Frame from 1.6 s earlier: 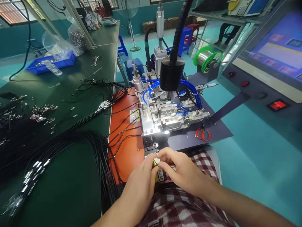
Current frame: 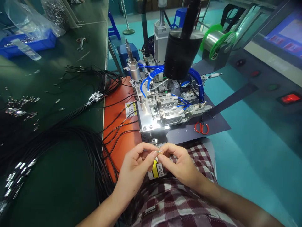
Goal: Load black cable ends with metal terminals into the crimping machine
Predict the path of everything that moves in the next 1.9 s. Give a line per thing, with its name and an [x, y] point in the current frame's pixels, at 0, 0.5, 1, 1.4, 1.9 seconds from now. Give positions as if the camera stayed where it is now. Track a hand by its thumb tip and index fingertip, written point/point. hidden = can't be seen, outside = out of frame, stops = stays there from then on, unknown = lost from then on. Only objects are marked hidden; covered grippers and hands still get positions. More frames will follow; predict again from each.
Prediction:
right hand: [158, 155]/[159, 159] [155, 154]/[159, 159] [163, 150]/[163, 151] [160, 153]/[162, 157] [161, 152]/[162, 156]

